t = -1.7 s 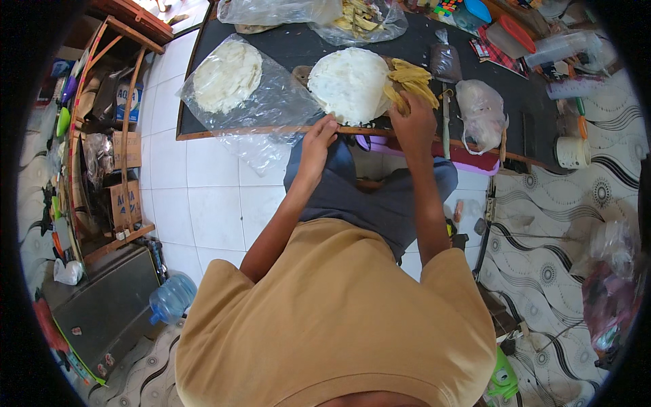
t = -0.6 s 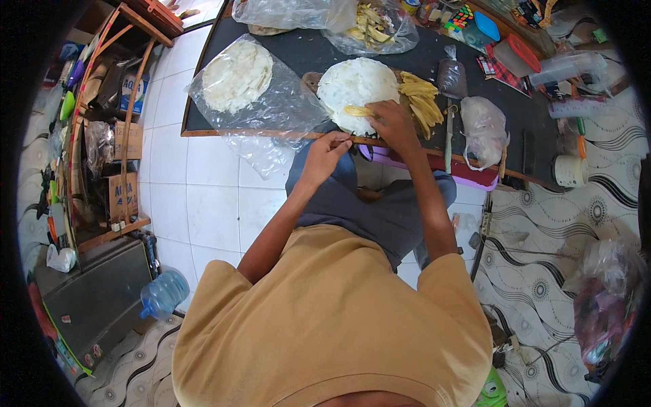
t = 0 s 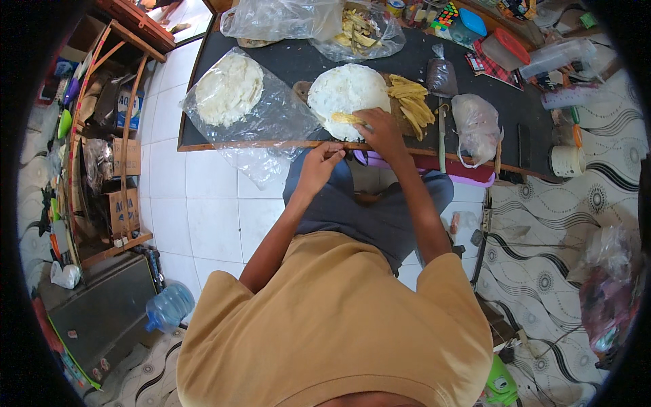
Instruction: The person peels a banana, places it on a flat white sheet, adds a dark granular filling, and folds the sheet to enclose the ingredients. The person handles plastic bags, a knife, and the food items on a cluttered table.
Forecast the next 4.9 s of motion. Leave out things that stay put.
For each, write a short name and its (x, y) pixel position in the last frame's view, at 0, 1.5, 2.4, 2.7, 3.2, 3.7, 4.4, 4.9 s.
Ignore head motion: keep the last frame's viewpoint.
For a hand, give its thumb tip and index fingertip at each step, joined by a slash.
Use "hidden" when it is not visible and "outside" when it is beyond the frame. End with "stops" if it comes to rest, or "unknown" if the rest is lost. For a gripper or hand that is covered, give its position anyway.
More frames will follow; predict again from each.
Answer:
bag of chocolate sprinkles: (440, 76) (456, 62) (397, 113) (412, 139) (406, 157) (409, 167) (398, 186) (394, 199)
left hand: (341, 152)/(342, 147) (327, 158)/(327, 150) (382, 87)/(382, 86) (400, 120)/(400, 117) (397, 139)/(399, 136) (398, 151)/(403, 143) (388, 167)/(389, 164) (388, 190)/(387, 177)
right hand: (357, 128)/(357, 117) (468, 50)/(468, 53) (417, 128)/(412, 123) (411, 131)/(422, 114) (410, 148)/(413, 139) (412, 153)/(412, 148) (392, 176)/(400, 172) (382, 191)/(389, 186)

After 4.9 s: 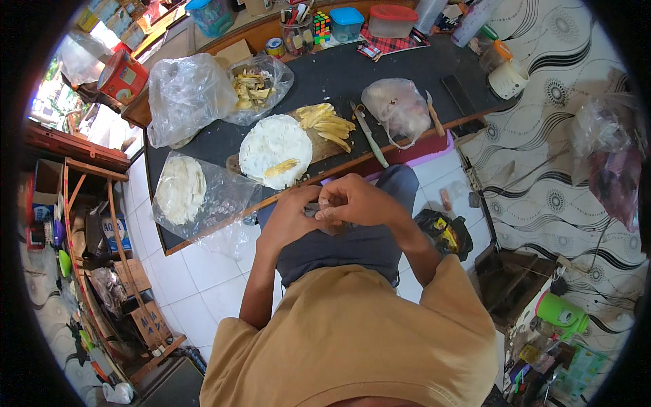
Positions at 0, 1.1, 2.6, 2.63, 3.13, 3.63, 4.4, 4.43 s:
bag of chocolate sprinkles: (328, 221) (322, 235) (331, 85) (333, 86) (322, 86) stops
small wooden-handled knife: (434, 114) (434, 114) (431, 108) (432, 106) (369, 92) (332, 84) (338, 85) (339, 86)
left hand: (330, 214)/(325, 203) (327, 215)/(320, 214) (327, 67)/(326, 64) (328, 68)/(327, 65) (316, 66)/(315, 69) (311, 63)/(309, 61) (317, 64)/(314, 61) (317, 64)/(314, 61)
right hand: (321, 218)/(327, 210) (326, 213)/(326, 211) (428, 117)/(433, 116) (429, 117)/(434, 115) (371, 110)/(368, 99) (331, 95)/(332, 87) (336, 95)/(338, 95) (338, 96)/(339, 96)

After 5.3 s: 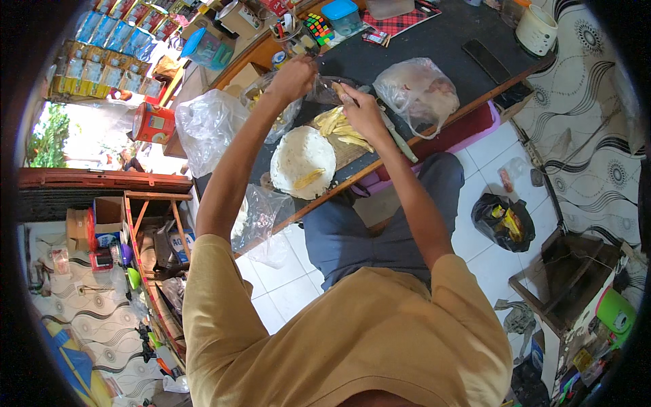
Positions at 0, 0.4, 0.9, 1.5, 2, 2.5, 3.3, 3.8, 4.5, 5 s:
bag of chocolate sprinkles: (328, 92) (325, 92) (324, 93) (329, 94) (326, 93) (321, 97) (315, 100) (316, 99) (309, 111) (311, 108)
small wooden-handled knife: (339, 90) (332, 84) (332, 91) (331, 95) (362, 78) (328, 89) (321, 93) (328, 89) (299, 91) (304, 84)
left hand: (312, 74)/(311, 73) (312, 77)/(311, 75) (310, 78)/(308, 76) (311, 82)/(309, 80) (309, 77)/(307, 79) (310, 81)/(309, 78) (301, 83)/(300, 80) (302, 84)/(299, 83) (294, 104)/(293, 103) (298, 102)/(298, 100)
right hand: (342, 94)/(342, 81) (335, 92)/(336, 82) (333, 94)/(335, 83) (327, 96)/(329, 85) (363, 93)/(366, 80) (335, 97)/(335, 89) (326, 97)/(328, 88) (336, 95)/(335, 89) (305, 106)/(305, 102) (310, 98)/(314, 95)

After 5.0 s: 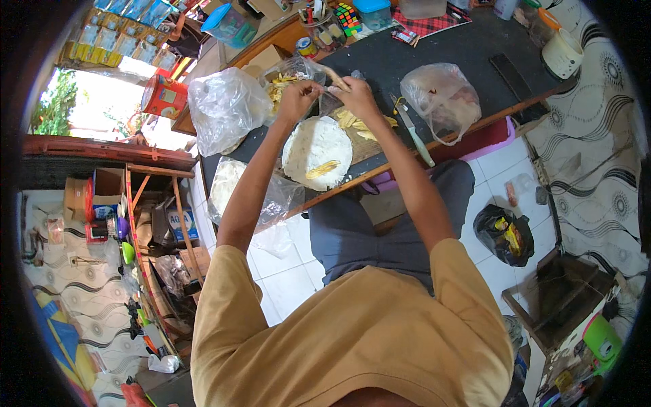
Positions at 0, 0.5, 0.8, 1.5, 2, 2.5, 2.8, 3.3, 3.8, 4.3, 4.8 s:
bag of chocolate sprinkles: (332, 100) (337, 95) (337, 92) (335, 94) (332, 93) (323, 97) (309, 97) (338, 165) (404, 209) (394, 213) (394, 209)
small wooden-handled knife: (331, 74) (345, 101) (341, 98) (335, 101) (345, 104) (483, 93) (480, 86) (478, 98) stops
round white wrapper sheet: (316, 153) (316, 153) (316, 153) (316, 153) (316, 153) (316, 153) (316, 153) (316, 153) (329, 150) (330, 150) (327, 143)
left hand: (319, 92)/(319, 89) (318, 90)/(318, 87) (318, 90)/(317, 87) (318, 90)/(317, 88) (313, 87)/(311, 86) (302, 83)/(308, 86) (290, 82)/(294, 87) (314, 127)/(322, 127) (307, 132)/(296, 128) (315, 129)/(305, 127) (314, 118)/(304, 118)
right hand: (332, 89)/(335, 86) (350, 105)/(348, 104) (345, 102)/(345, 103) (338, 103)/(341, 108) (351, 112)/(350, 112) (482, 103)/(487, 97) (484, 91)/(492, 87) (346, 138)/(310, 189) (424, 187)/(378, 199) (415, 191)/(368, 204) (413, 189)/(370, 198)

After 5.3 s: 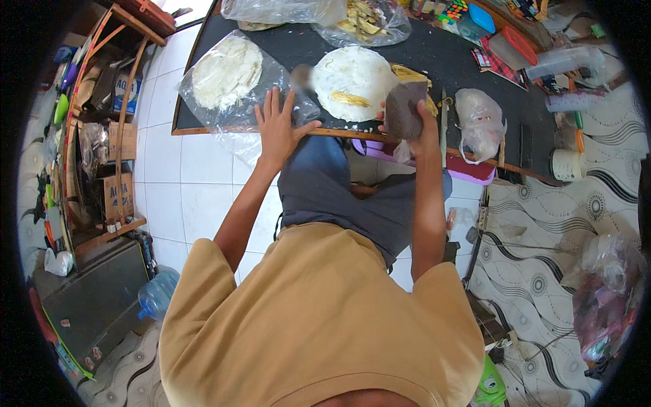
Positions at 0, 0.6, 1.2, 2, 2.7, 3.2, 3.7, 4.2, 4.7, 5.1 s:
bag of chocolate sprinkles: (405, 112) (390, 95) (358, 145) (368, 136) (376, 99) (376, 97) (376, 97) (375, 97) (380, 99) (387, 103)
clear plastic bag with white wrappers: (238, 83) (225, 73) stops
left hand: (320, 122)/(290, 89) (287, 88)/(270, 69) (340, 112)/(337, 117) (344, 98)/(339, 105) (341, 79)/(342, 83) (339, 78)/(342, 81) (337, 82)/(341, 84) (336, 85)/(338, 86) (341, 85)/(344, 87) (348, 87)/(351, 91)
right hand: (422, 101)/(394, 95) (395, 84)/(383, 81) (364, 134)/(349, 132) (372, 129)/(362, 124) (370, 95)/(374, 90) (370, 94)/(374, 88) (370, 97)/(375, 89) (368, 98)/(373, 87) (373, 100)/(378, 87) (382, 104)/(389, 88)

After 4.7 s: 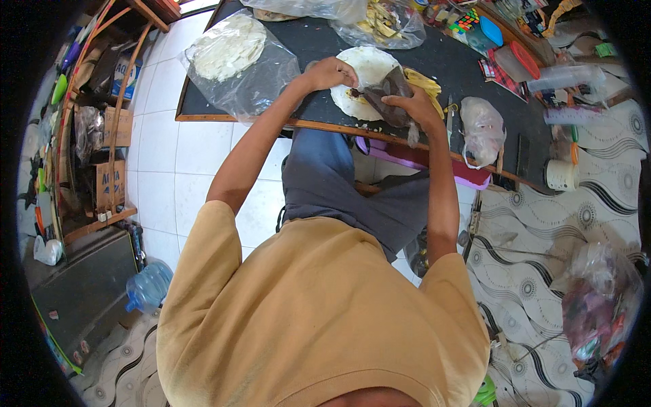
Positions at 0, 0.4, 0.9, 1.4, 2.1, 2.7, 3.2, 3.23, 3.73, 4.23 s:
bag of chocolate sprinkles: (391, 100) (398, 104) (405, 108) (408, 110) (383, 93) (389, 100) (398, 105) (398, 105) (397, 98) (408, 109)
left hand: (353, 83)/(355, 85) (359, 86)/(362, 90) (367, 88)/(371, 91) (374, 91)/(375, 89) (352, 77)/(351, 77) (354, 84)/(354, 85) (363, 88)/(364, 88) (364, 88)/(365, 88) (365, 80)/(364, 79) (381, 85)/(379, 84)
right hand: (385, 100)/(389, 88) (393, 105)/(399, 90) (399, 108)/(405, 95) (402, 110)/(408, 97) (381, 94)/(386, 86) (384, 103)/(388, 90) (394, 107)/(398, 93) (394, 107)/(399, 93) (392, 100)/(398, 88) (401, 110)/(413, 95)

